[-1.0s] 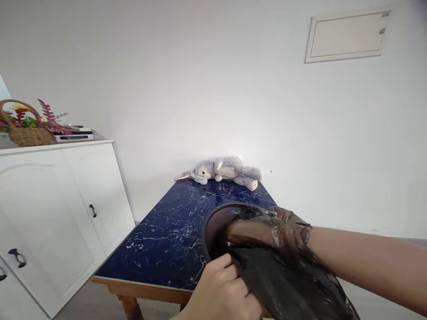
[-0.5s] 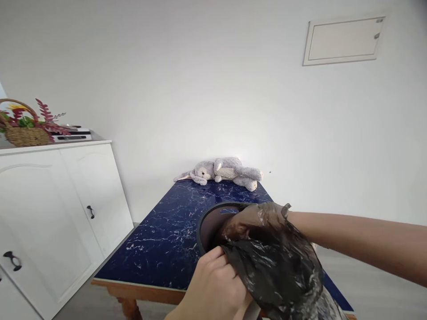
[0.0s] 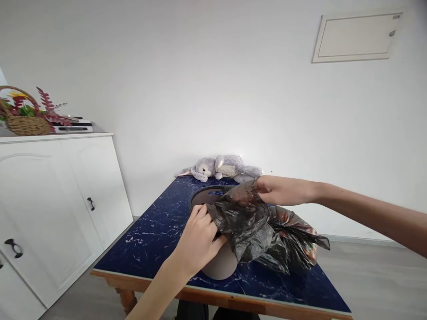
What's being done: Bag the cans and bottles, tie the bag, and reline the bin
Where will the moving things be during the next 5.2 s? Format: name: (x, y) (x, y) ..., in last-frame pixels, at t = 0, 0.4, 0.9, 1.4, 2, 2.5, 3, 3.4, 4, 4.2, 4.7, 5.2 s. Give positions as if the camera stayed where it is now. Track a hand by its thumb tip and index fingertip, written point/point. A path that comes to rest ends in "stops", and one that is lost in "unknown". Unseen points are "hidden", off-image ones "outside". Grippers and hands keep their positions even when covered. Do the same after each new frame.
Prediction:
small grey waste bin: (218, 236) (217, 237) (217, 237) (217, 237) (217, 235) (216, 217) (241, 192) (255, 192) (259, 191) stops
empty black bin liner: (242, 222) (238, 214) (226, 226) (219, 223) (219, 226) (217, 213) (241, 188) (257, 189) (262, 187) stops
left hand: (223, 231)/(226, 233) (237, 267)/(250, 261) (198, 207)/(194, 211) (183, 202)/(180, 201) (202, 233)/(184, 200) (200, 259)/(189, 224) (197, 251)/(193, 231) (197, 250)/(195, 233) (198, 250)/(195, 235) (196, 248)/(194, 235) (194, 247)/(194, 239) (194, 246)/(195, 240)

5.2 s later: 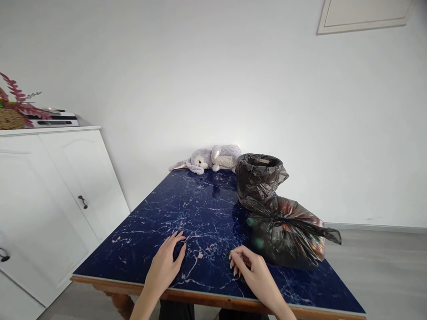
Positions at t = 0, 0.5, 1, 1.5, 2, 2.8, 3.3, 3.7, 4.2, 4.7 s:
tied black bag of cans and bottles: (286, 233) (286, 233) (286, 233) (286, 233) (286, 233) (286, 233) (284, 228) (285, 229) (282, 228) (273, 251)
right hand: (232, 252)/(232, 264) (233, 252)/(231, 262) (233, 248)/(231, 258) (233, 248)/(231, 259) (232, 248)/(230, 259) (246, 250)/(243, 258) (277, 238)/(276, 227) (261, 247)/(259, 234) (255, 242)/(255, 226) (225, 272)/(219, 253)

